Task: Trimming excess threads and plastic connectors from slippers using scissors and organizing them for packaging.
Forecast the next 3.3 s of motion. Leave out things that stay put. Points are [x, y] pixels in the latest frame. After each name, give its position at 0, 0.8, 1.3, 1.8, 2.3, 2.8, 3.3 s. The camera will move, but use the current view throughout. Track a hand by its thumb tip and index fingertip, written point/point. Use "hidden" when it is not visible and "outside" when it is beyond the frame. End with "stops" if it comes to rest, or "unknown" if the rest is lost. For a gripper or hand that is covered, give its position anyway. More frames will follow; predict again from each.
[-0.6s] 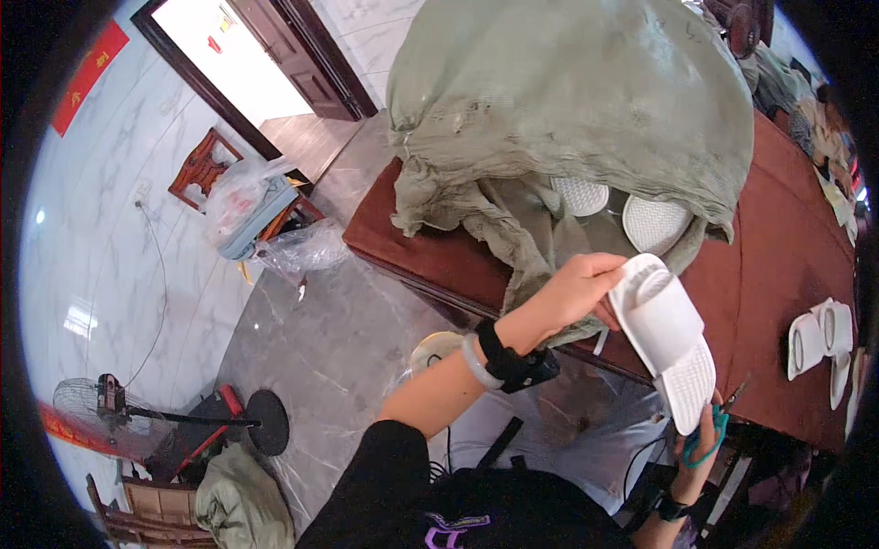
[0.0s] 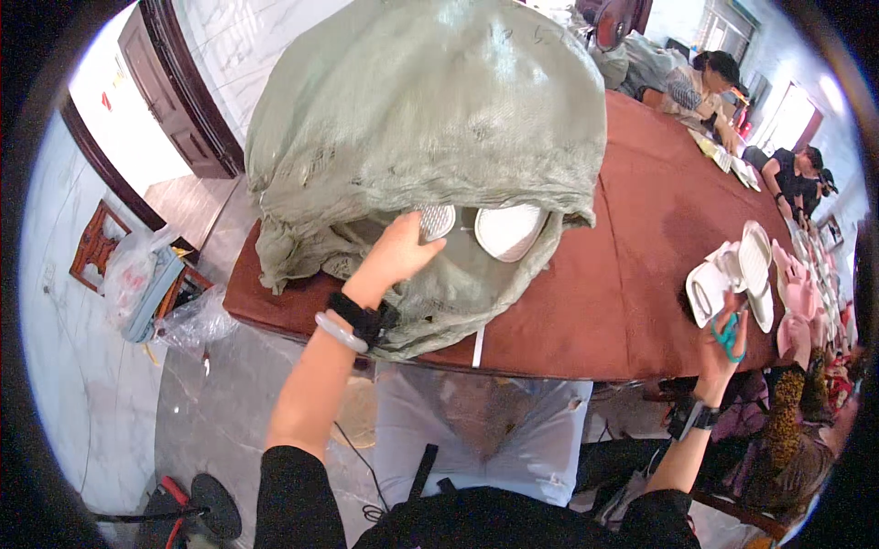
white slide slippers: [754, 257] [738, 231] stops
white slide slippers: [435, 221] [401, 269] [472, 385] [535, 351] [528, 320] [512, 321] [500, 317]
teal-handled scissors: [728, 329] [619, 374] [603, 352] [657, 360] [597, 417] [583, 419] [586, 412]
left hand: [441, 240]/[421, 212] [332, 303]/[338, 271] [360, 394]/[374, 360] [468, 366]/[457, 333] [455, 323]/[460, 310] [438, 334]/[446, 317] [428, 334]/[437, 321]
right hand: [744, 318]/[732, 290] [601, 376]/[597, 345] [576, 348]/[570, 326] [666, 350]/[637, 334] [593, 420]/[575, 393] [571, 426]/[564, 403] [561, 423]/[565, 399]

